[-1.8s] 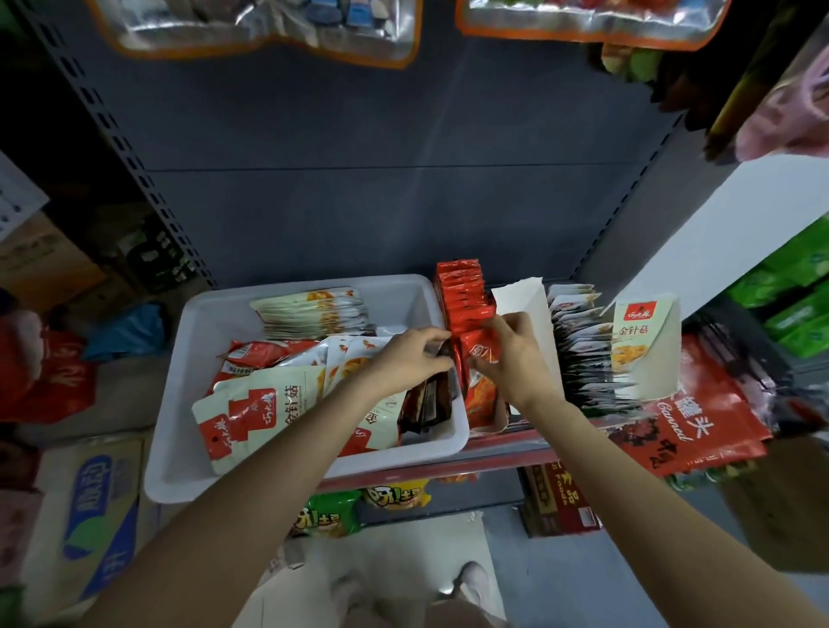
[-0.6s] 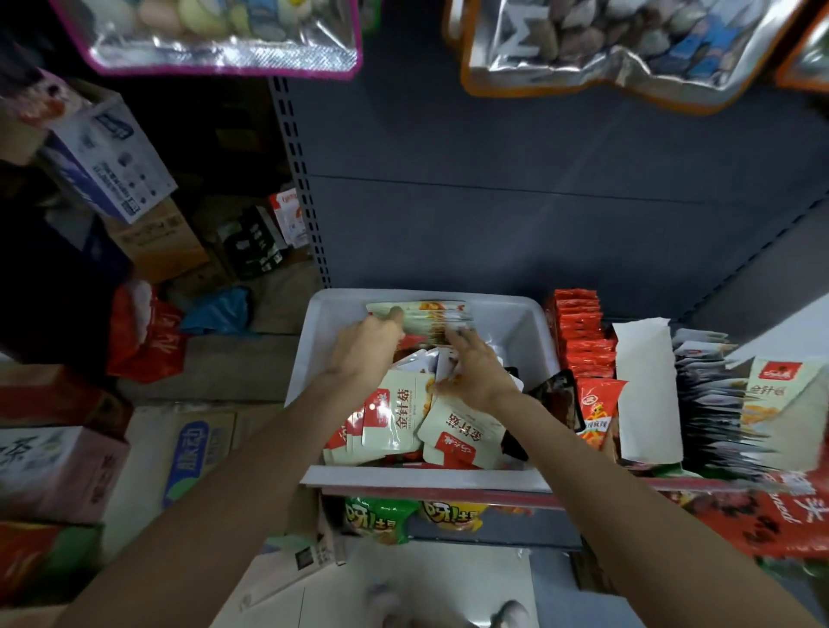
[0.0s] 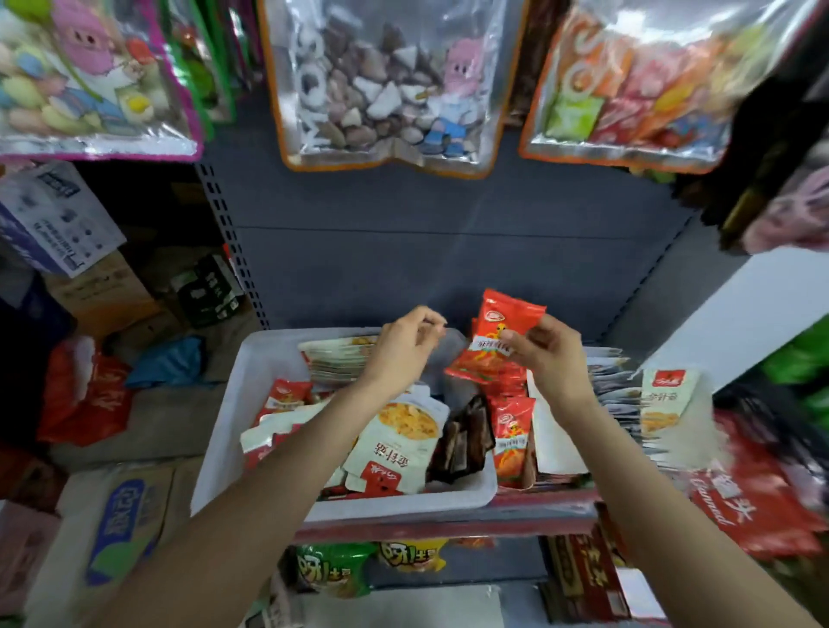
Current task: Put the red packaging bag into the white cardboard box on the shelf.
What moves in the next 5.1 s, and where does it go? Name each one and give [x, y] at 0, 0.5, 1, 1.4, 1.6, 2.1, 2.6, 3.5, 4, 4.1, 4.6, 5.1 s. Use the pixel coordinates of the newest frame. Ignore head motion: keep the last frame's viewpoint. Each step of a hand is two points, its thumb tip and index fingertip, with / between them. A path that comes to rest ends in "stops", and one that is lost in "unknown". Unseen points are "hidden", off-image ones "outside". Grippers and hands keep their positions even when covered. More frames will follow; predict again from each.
red snack packet: [495, 339] [557, 405] [545, 428] hidden hidden hidden hidden hidden hidden hidden hidden hidden
red snack packet: [285, 395] [285, 395] [285, 395] [285, 395] [285, 395] [305, 386] [304, 360] [556, 353] [544, 378] [534, 376] [517, 386] [506, 411]
left hand: [435, 324]/[442, 325] [494, 396]/[498, 376] [491, 401]/[498, 378] [448, 388]/[455, 371] [361, 387]/[372, 373] [323, 401]/[316, 408] [298, 366]/[281, 339] [514, 402]/[503, 394] [511, 415]/[506, 405] [511, 413]/[507, 403] [509, 417]/[495, 383] [509, 413]/[493, 382]
right hand: [497, 335]/[500, 328] [541, 402]/[533, 386] [530, 427]/[521, 393] [497, 393]/[493, 366] [434, 385]/[433, 349] [355, 439]/[365, 356] [355, 440]/[365, 359] [580, 332]/[587, 325] [558, 363]/[559, 356] [552, 360]/[549, 353] [531, 377]/[533, 364] [526, 404]/[517, 395]

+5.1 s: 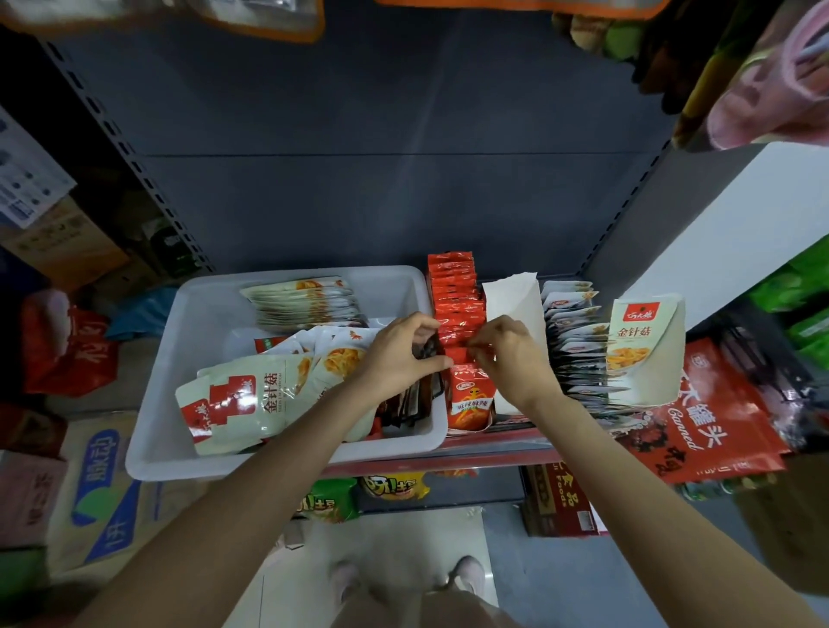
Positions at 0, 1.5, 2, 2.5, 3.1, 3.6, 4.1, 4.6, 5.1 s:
red snack packet: [268, 343] [305, 307] [444, 280] [508, 279] [473, 287] [458, 291] hidden hidden hidden
left hand: [454, 356]/[440, 323] [261, 261]/[266, 270] [381, 240]/[387, 246] [427, 315]/[439, 312] [425, 325]/[447, 328] [420, 329]/[443, 322] [413, 325]/[430, 315] [284, 355]/[269, 335] [285, 392]/[288, 350]
right hand: [475, 345]/[468, 336] [314, 311]/[317, 265] [471, 286]/[472, 282] [531, 247]/[533, 245] [467, 268]/[461, 249] [466, 262]/[443, 255] [465, 300]/[452, 295] [328, 382]/[334, 308] [349, 407]/[324, 328]

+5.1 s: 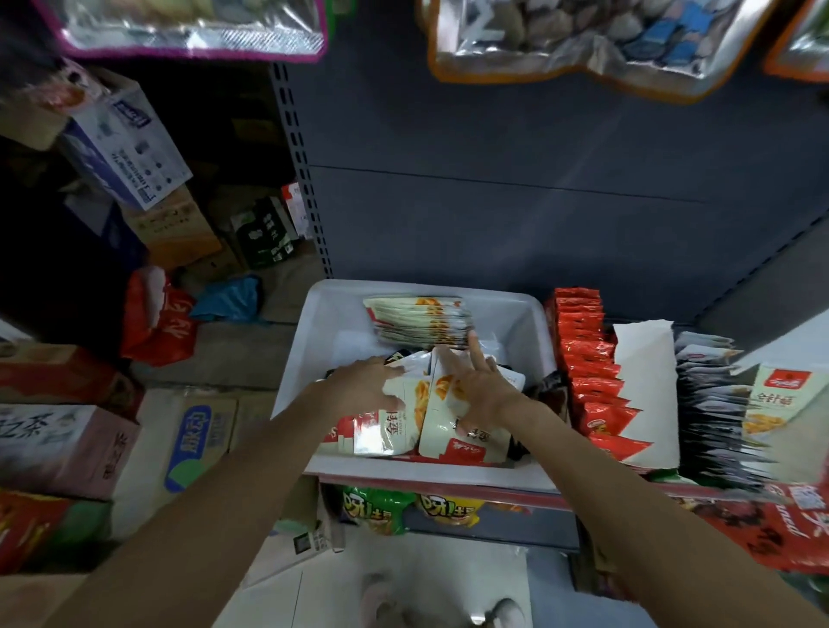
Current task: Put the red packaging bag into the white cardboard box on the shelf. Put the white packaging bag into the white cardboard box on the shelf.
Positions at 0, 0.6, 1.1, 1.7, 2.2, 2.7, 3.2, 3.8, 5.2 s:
black and red snack packet: hidden hidden [391, 342] [426, 327] [475, 322] [723, 330] [647, 368] [632, 374] [636, 364]
left hand: [405, 403]/[405, 362] [389, 352]/[382, 363] [384, 329]/[380, 328] [407, 308]/[399, 311] [436, 313]/[431, 310] [625, 361]/[605, 326] [642, 409]/[607, 326] [635, 406]/[603, 326] [375, 386]/[368, 368]
right hand: [461, 428]/[443, 346] [458, 439]/[436, 357] [455, 437]/[437, 357] [459, 356]/[466, 312] [499, 337]/[510, 329] [772, 314]/[778, 323] [662, 344]/[641, 334] [643, 345]/[612, 328] [437, 425]/[444, 341]

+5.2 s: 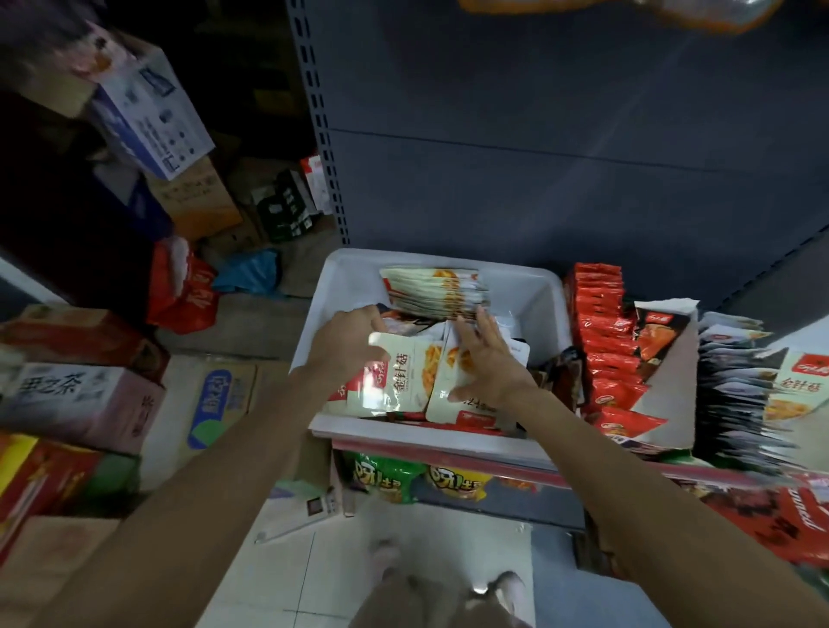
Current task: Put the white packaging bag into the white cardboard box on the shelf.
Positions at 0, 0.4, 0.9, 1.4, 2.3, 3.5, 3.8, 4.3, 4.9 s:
white enoki mushroom pouch: [402, 370] [423, 349] [642, 286] outside outside [807, 404] stops
white enoki mushroom pouch: [464, 388] [464, 388] [464, 388] [464, 388] [464, 388] [464, 388] [464, 388] [443, 376] [531, 298]
left hand: [389, 354]/[382, 336] [450, 288]/[443, 281] [602, 264]/[597, 251] outside [803, 364]/[808, 327] [519, 329]/[513, 315] [444, 386]/[427, 331] [439, 378]/[422, 360] [525, 288]/[508, 273]
right hand: [449, 395]/[459, 313] [439, 356]/[455, 289] [639, 295]/[647, 284] outside outside [588, 354]/[576, 322] [458, 398]/[484, 333] [455, 351]/[472, 338] [566, 301]/[562, 303]

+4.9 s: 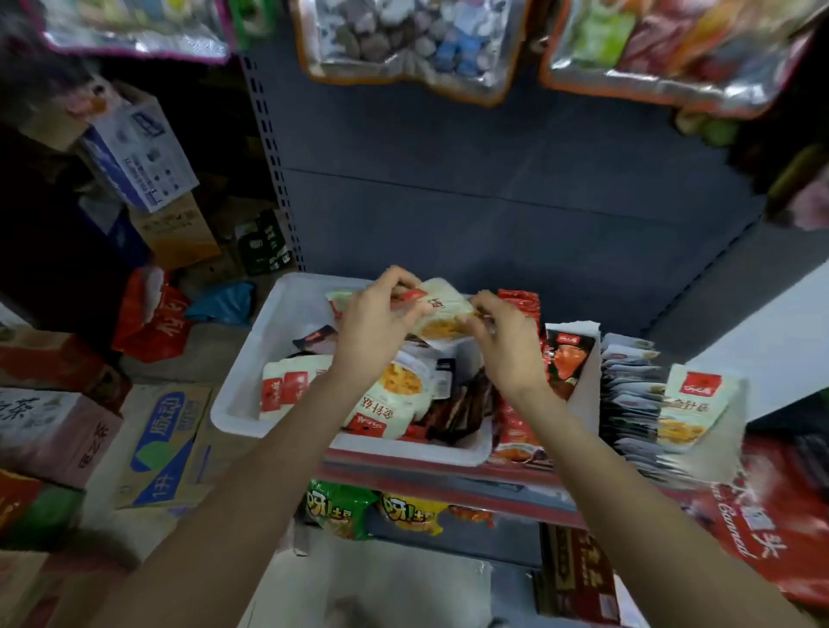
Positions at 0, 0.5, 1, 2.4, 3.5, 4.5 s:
white enoki mushroom pouch: [438, 311] [727, 350] [694, 402] [701, 408] [701, 408] hidden
white enoki mushroom pouch: [389, 396] [389, 396] [389, 396] [386, 390] [597, 321] [703, 424]
left hand: [428, 300]/[415, 287] [718, 337]/[721, 327] [701, 372]/[708, 370] [372, 401]/[343, 378] [569, 321]/[564, 312] [691, 379]/[708, 357]
right hand: [466, 313]/[465, 315] [763, 355]/[764, 365] [743, 383]/[750, 360] [390, 393]/[405, 351] [631, 328]/[637, 337] [737, 387]/[743, 382]

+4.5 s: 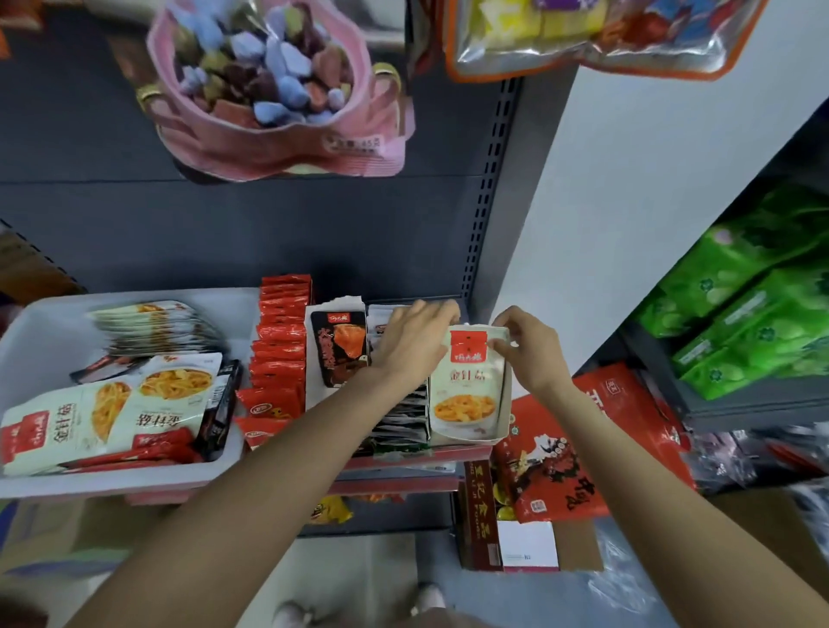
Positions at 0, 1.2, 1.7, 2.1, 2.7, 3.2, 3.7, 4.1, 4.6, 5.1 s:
white enoki mushroom pouch: [168, 399] [160, 400] [163, 395] [95, 396] [308, 314] [469, 327] [469, 382] stops
white enoki mushroom pouch: [67, 422] [67, 422] [67, 422] [67, 422] [67, 422] [67, 422] [67, 422] [67, 422] [67, 422] [99, 410]
left hand: [444, 339]/[458, 314] [102, 401]/[117, 372] [125, 429]/[105, 430] [62, 372]/[76, 355] [280, 285]/[269, 285] [465, 296]/[478, 292] [459, 332]/[462, 306] [343, 321]/[346, 305] [141, 398]/[130, 364] [82, 430]/[33, 371]
right hand: [492, 338]/[496, 331] [142, 414]/[173, 366] [146, 390]/[169, 359] [123, 371]/[108, 343] [328, 297]/[332, 306] [493, 331]/[497, 312] [493, 339]/[492, 326] [393, 321]/[380, 301] [169, 385]/[183, 353] [106, 433]/[114, 375]

